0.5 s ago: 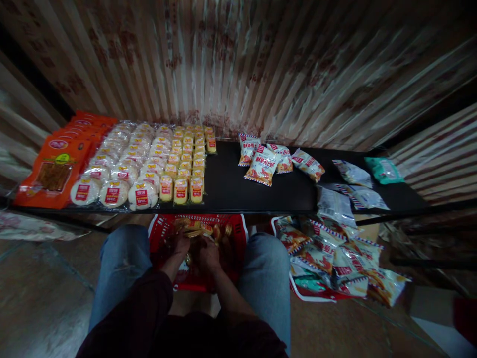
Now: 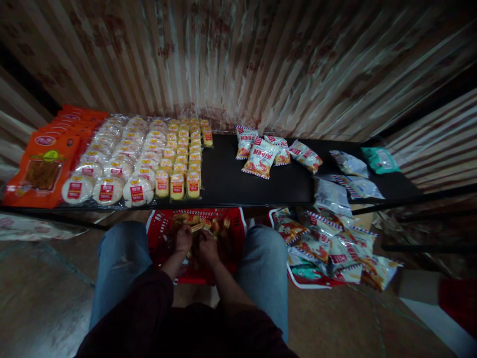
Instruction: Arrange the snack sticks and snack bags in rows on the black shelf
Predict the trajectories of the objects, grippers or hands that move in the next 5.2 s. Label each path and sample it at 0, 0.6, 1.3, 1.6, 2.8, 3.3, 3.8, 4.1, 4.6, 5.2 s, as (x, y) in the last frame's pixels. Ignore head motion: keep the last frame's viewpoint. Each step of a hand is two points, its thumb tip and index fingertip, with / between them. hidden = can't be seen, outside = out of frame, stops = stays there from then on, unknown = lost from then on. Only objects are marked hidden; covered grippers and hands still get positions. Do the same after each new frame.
yellow snack stick pack with red label: (197, 228) (204, 236) (209, 243) (211, 242) (202, 249) (197, 248) (196, 249) (195, 251) (196, 253) (206, 245)
left hand: (188, 231)/(192, 228) (194, 239)/(200, 235) (200, 248)/(203, 244) unknown
right hand: (202, 236)/(198, 231) (213, 228)/(211, 229) (215, 230)/(211, 231) (219, 234)/(217, 235) (206, 260)/(211, 252) (204, 261)/(204, 254) (203, 259)/(205, 250) (204, 260)/(205, 251) (204, 260)/(201, 253) (204, 256)/(202, 251)

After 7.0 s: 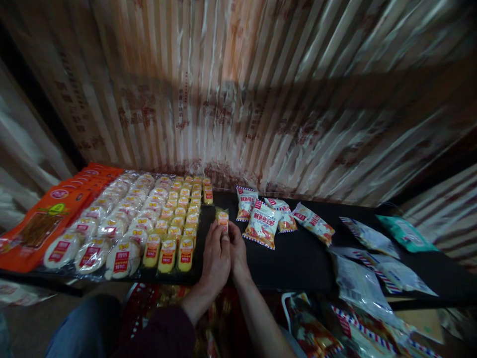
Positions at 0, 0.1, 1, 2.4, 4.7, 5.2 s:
yellow snack stick pack with red label: (222, 221) (221, 215) (213, 202) (210, 199) stops
right hand: (223, 231)/(224, 222) (222, 225)/(222, 217) (216, 214)/(215, 208) (217, 202)/(215, 197) (214, 200)/(210, 193) (210, 204)/(210, 198)

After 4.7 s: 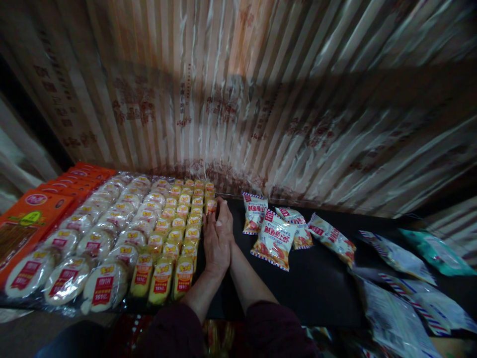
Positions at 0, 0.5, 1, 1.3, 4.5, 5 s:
left hand: (219, 225)/(216, 215) (218, 225)/(216, 217) (221, 246)/(223, 239) (220, 275)/(226, 266) outside outside
right hand: (216, 210)/(213, 201) (213, 215)/(212, 206) (225, 224)/(219, 219) (222, 249)/(220, 241) outside unknown

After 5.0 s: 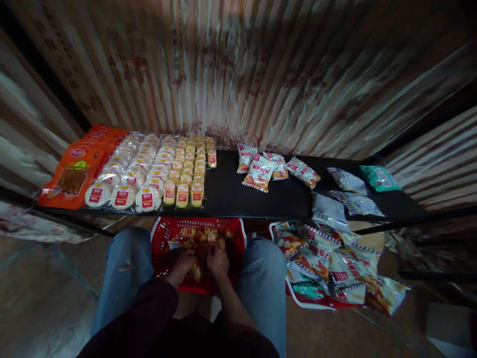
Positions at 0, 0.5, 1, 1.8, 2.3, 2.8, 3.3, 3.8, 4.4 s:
yellow snack stick pack with red label: hidden (201, 246) (209, 236) (219, 214) (224, 208) (227, 203) (225, 203) (219, 202) (223, 193)
left hand: (196, 260)/(198, 255) (197, 247)/(199, 229) (202, 237)/(201, 219) (216, 223)/(211, 220) (222, 224)/(220, 217) (222, 219)/(224, 212) (233, 213)/(226, 208) (226, 208)/(222, 203) (226, 199)/(225, 195)

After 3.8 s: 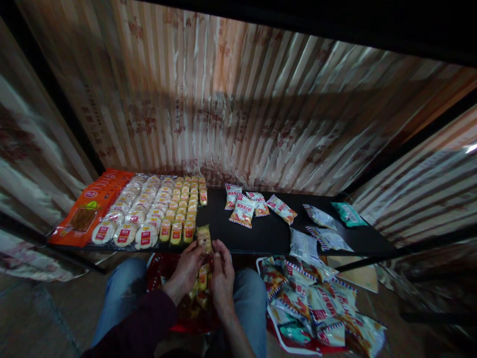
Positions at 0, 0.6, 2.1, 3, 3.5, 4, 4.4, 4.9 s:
yellow snack stick pack with red label: (204, 241) (208, 232) (207, 202) (205, 200) stops
left hand: (209, 247)/(207, 241) (209, 239)/(210, 234) (214, 210)/(219, 204) unknown
right hand: (217, 253)/(216, 243) (215, 248)/(213, 239) (212, 213)/(212, 207) unknown

